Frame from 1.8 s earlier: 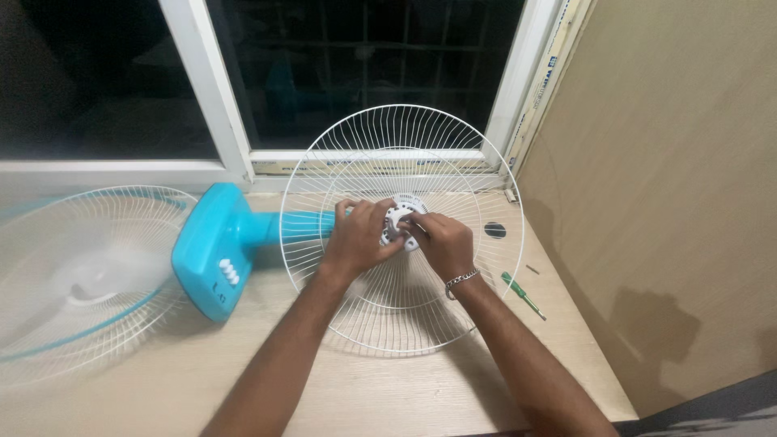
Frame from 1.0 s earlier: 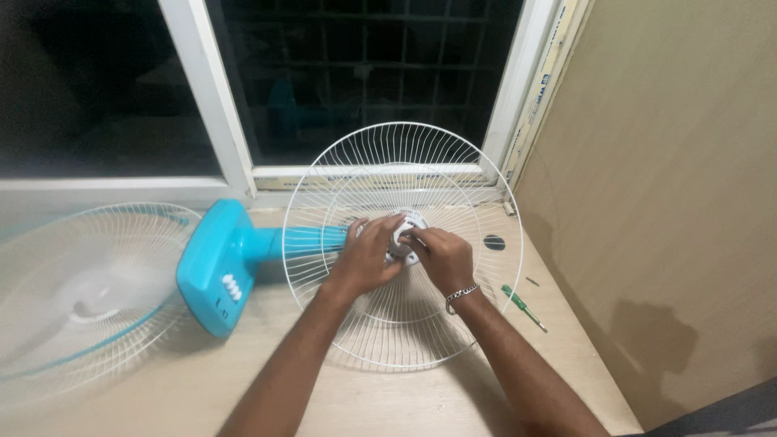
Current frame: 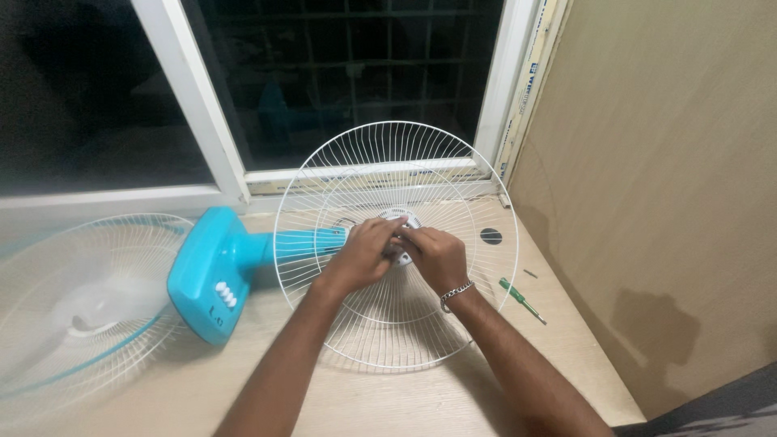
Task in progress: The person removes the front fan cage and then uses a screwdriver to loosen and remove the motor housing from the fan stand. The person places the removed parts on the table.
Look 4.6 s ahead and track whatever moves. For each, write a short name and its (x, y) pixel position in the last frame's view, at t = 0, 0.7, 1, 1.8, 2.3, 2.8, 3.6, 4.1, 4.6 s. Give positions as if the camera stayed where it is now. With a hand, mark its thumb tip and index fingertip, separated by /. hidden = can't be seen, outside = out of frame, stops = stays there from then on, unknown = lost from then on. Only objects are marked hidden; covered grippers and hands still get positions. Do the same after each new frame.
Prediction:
white wire fan cage with ring hub: (396, 243) (396, 244) (396, 245) (398, 252) (401, 253) (396, 244) (379, 238) stops
white plastic ring nut: (399, 235) (397, 238) (407, 240) (398, 245) (402, 237) (411, 240) (533, 235) (517, 249) (519, 251)
blue fan stand with white motor: (272, 248) (273, 248) (272, 249) (274, 249) (276, 249) (273, 247) (256, 249) (249, 253) (253, 255)
left hand: (401, 259)/(408, 218) (408, 264)/(389, 226) (402, 266)/(404, 230) (398, 273)/(400, 234) (404, 266)/(402, 220) (401, 251)/(400, 239) (385, 240)/(378, 230) (379, 242)/(374, 236) (378, 243)/(378, 237)
right hand: (398, 242)/(403, 234) (396, 241)/(401, 236) (394, 243)/(404, 225) (387, 255)/(405, 231) (396, 255)/(403, 237) (415, 253)/(418, 235) (526, 247)/(538, 237) (512, 252)/(521, 247) (506, 245)/(509, 246)

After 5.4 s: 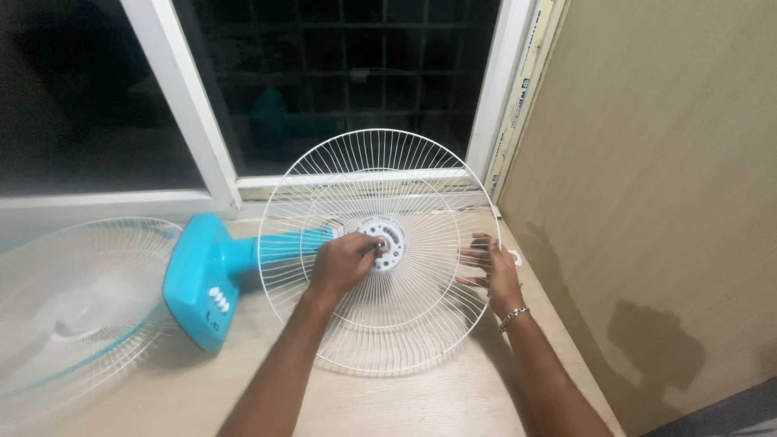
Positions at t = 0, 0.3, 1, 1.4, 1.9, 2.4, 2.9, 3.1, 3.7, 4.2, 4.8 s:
white wire fan cage with ring hub: (380, 246) (381, 258) (382, 264) (381, 264) (378, 237) (301, 215) (83, 216) (11, 250) (15, 307) (54, 304) (54, 304)
left hand: (377, 252)/(380, 245) (383, 271)/(382, 266) (377, 265)/(384, 262) (362, 240)/(362, 229) (252, 206)/(214, 176) (132, 233)/(165, 231) outside outside outside (32, 296)/outside (357, 262)/(349, 231)
right hand: (495, 236)/(473, 238) (499, 244)/(475, 246) (490, 257)/(471, 257) (495, 252)/(474, 254) (502, 226)/(477, 226) (454, 189)/(424, 183) (324, 226)/(315, 226) (307, 238)/(301, 239) (312, 252)/(308, 252) (374, 229)/(378, 232) (389, 268)/(393, 276)

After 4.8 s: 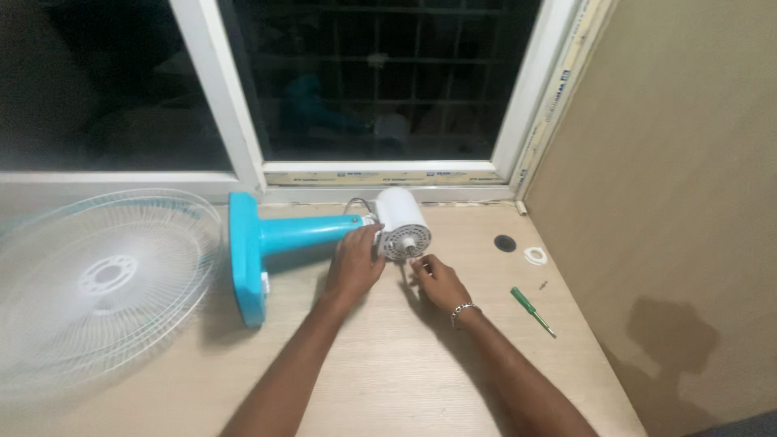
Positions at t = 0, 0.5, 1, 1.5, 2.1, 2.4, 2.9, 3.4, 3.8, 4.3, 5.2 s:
blue fan stand with white motor: (295, 234) (295, 238) (292, 244) (286, 248) stops
green screwdriver: (531, 310) (531, 310) (531, 310) (514, 295) (490, 249) (453, 250) (432, 254) (423, 252) (422, 252) (421, 253) (429, 254)
left hand: (385, 254)/(379, 222) (385, 268)/(391, 230) (415, 288)/(404, 230) (406, 295)/(399, 240) (417, 297)/(389, 241) stops
right hand: (414, 261)/(417, 270) (418, 265)/(411, 277) (414, 265)/(412, 280) (506, 293)/(521, 286) (497, 246)/(495, 237) (451, 251)/(467, 247) (427, 258)/(447, 248) (415, 262)/(418, 245) (419, 261)/(411, 241) (415, 262)/(419, 247) (428, 258)/(431, 246)

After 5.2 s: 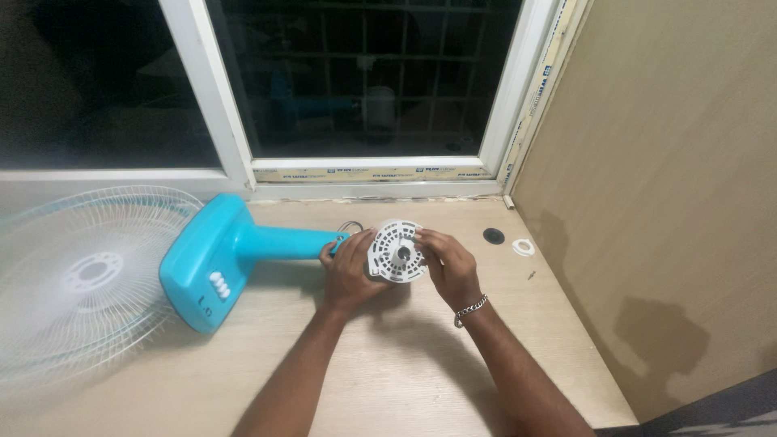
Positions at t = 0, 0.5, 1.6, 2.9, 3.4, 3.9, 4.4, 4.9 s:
right hand: (418, 248)/(421, 236) (413, 253)/(414, 240) (404, 261)/(412, 241) (401, 261)/(407, 245) (409, 250)/(405, 232) (403, 249)/(399, 235) (399, 246)/(403, 236) (403, 254)/(402, 244)

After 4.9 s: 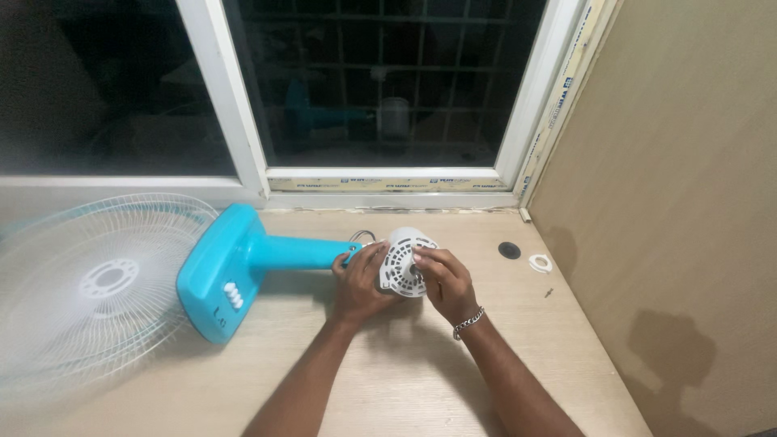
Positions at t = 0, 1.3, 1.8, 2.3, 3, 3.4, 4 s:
green screwdriver: hidden (426, 262) (433, 257) (440, 254) (431, 248) (426, 250) (458, 244)
right hand: (417, 267)/(416, 258) (424, 270)/(425, 266) (435, 265)/(440, 249) (423, 259)/(431, 252) (416, 261)/(425, 259) (416, 260)/(426, 256) (439, 260)/(448, 253)

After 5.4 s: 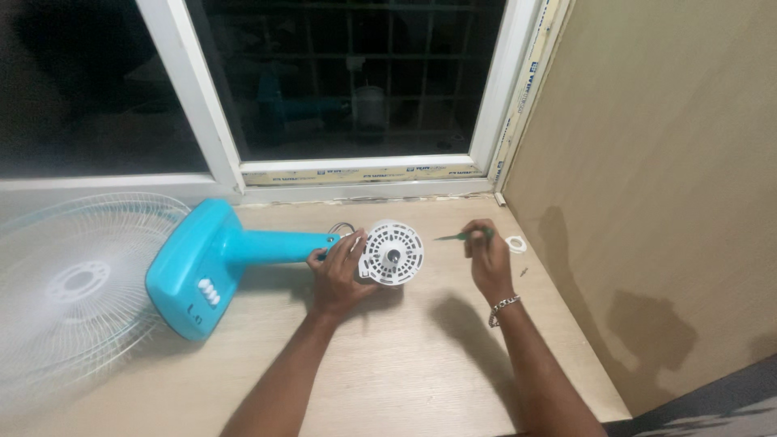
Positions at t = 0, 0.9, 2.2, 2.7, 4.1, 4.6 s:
green screwdriver: (465, 235) (439, 257) (419, 250) (418, 255) (423, 250) (420, 241)
right hand: (474, 228)/(462, 230) (428, 259)/(433, 251) (413, 259)/(412, 245) (409, 262)/(413, 252) (413, 257)/(413, 245) (417, 251)/(415, 236)

